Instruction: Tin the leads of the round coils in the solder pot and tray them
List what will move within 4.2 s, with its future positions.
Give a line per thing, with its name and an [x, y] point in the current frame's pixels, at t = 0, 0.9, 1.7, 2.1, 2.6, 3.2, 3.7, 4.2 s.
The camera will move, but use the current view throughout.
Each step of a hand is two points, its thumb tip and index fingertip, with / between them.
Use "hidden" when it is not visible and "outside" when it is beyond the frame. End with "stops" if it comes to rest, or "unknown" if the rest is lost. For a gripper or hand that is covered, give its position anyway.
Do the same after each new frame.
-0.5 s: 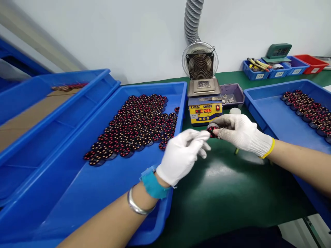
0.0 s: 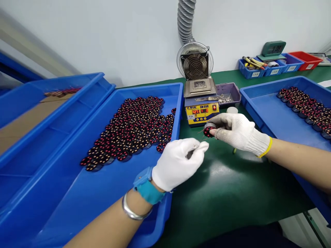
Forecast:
round black coil with red windings: [209, 130] [211, 129] [198, 72] [197, 68] [190, 64] [190, 65] [196, 75] [196, 73]
left hand: [205, 144]/[197, 157] [208, 140]/[206, 147] [223, 161]/[217, 165] [222, 160]/[218, 163] stops
right hand: [211, 133]/[207, 128] [213, 129]/[209, 125] [200, 76]/[202, 72] [198, 71]/[202, 67] [198, 75]/[196, 71] [197, 73]/[196, 69] [196, 79]/[200, 74] [197, 80]/[198, 75]

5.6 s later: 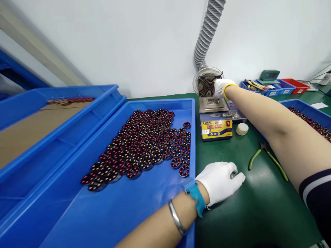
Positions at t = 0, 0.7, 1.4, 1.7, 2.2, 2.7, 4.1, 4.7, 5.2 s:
round black coil with red windings: [215, 86] [217, 87] [274, 108] [273, 118] [273, 117] hidden [280, 113] stops
round black coil with red windings: [184, 171] [184, 171] [184, 171] [184, 171] [184, 171] [184, 171] [226, 158] [231, 160] [232, 155]
left hand: [245, 176]/[236, 179] [244, 177]/[236, 179] [242, 173]/[236, 176] [242, 173]/[236, 176] [192, 143]/[186, 140] [181, 185]/[180, 163] [237, 161]/[228, 159] [238, 167]/[229, 156] [239, 164]/[235, 152]
right hand: [217, 96]/[216, 91] [218, 97]/[217, 94] [271, 109]/[273, 110] [275, 114]/[278, 115] [268, 119]/[271, 115] [251, 136]/[244, 121] [239, 166]/[225, 152] [238, 164]/[227, 153] [241, 159]/[232, 151]

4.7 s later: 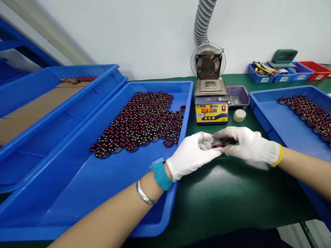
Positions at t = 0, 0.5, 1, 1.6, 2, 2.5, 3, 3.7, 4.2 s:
round black coil with red windings: [218, 145] [219, 140] [221, 137] [216, 133] [218, 132] [220, 130] [220, 83] [211, 75] [207, 78]
left hand: [221, 151]/[216, 141] [222, 148]/[222, 137] [218, 138]/[211, 149] [226, 142]/[222, 146] [217, 137]/[208, 139] [202, 127]/[204, 136] [227, 158]/[219, 167] [227, 173]/[222, 172] [209, 130]/[205, 121]
right hand: [223, 149]/[214, 138] [227, 145]/[218, 136] [222, 140]/[217, 131] [220, 137]/[216, 127] [222, 137]/[217, 127] [223, 134]/[219, 125] [221, 84]/[221, 79] [212, 80]/[213, 74] [207, 79]/[209, 73]

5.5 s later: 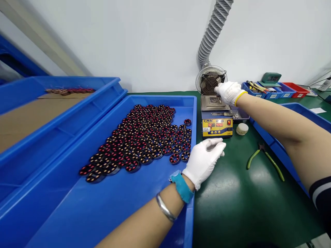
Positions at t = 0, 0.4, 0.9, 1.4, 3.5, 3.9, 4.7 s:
round black coil with red windings: [217, 91] [223, 87] [222, 90] [221, 95] hidden hidden hidden
round black coil with red windings: [175, 158] [175, 158] [175, 158] [175, 158] [176, 160] [179, 152] [223, 146]
left hand: [225, 144]/[223, 141] [226, 145]/[224, 143] [227, 146]/[226, 146] [229, 147]/[227, 148] [181, 176]/[177, 159] [188, 154]/[180, 153] [228, 139]/[225, 142]
right hand: [224, 98]/[218, 93] [221, 91]/[221, 89] [218, 93]/[220, 93] [218, 97]/[220, 98] unknown

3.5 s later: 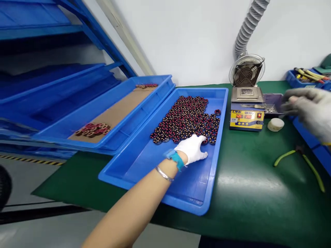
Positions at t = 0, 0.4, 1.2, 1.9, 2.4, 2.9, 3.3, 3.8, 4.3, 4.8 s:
round black coil with red windings: [204, 141] [210, 131] [254, 133] [255, 135] [260, 127] [254, 130] [256, 128] [255, 128] [256, 127] [264, 104]
left hand: [207, 153]/[205, 140] [214, 134]/[208, 133] [253, 128]/[251, 132] [258, 149]/[253, 122] [254, 143]/[253, 148] [260, 152]/[255, 138] [255, 150]/[251, 142] [249, 128]/[242, 133] [240, 121]/[240, 129] [247, 125]/[243, 137]

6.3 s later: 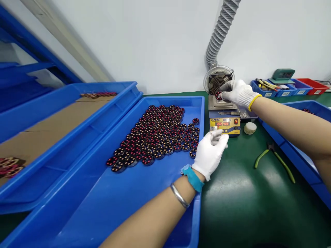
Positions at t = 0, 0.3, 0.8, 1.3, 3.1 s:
round black coil with red windings: [220, 96] [225, 87] [225, 90] [226, 83] [229, 93]
left hand: [227, 136]/[222, 131] [228, 137]/[224, 133] [230, 139]/[227, 136] [232, 140]/[229, 139] [230, 138]/[228, 134]
right hand: [221, 95]/[222, 90] [223, 92]/[224, 88] [223, 94]/[224, 91] [227, 92]/[226, 87] [226, 95]/[228, 94]

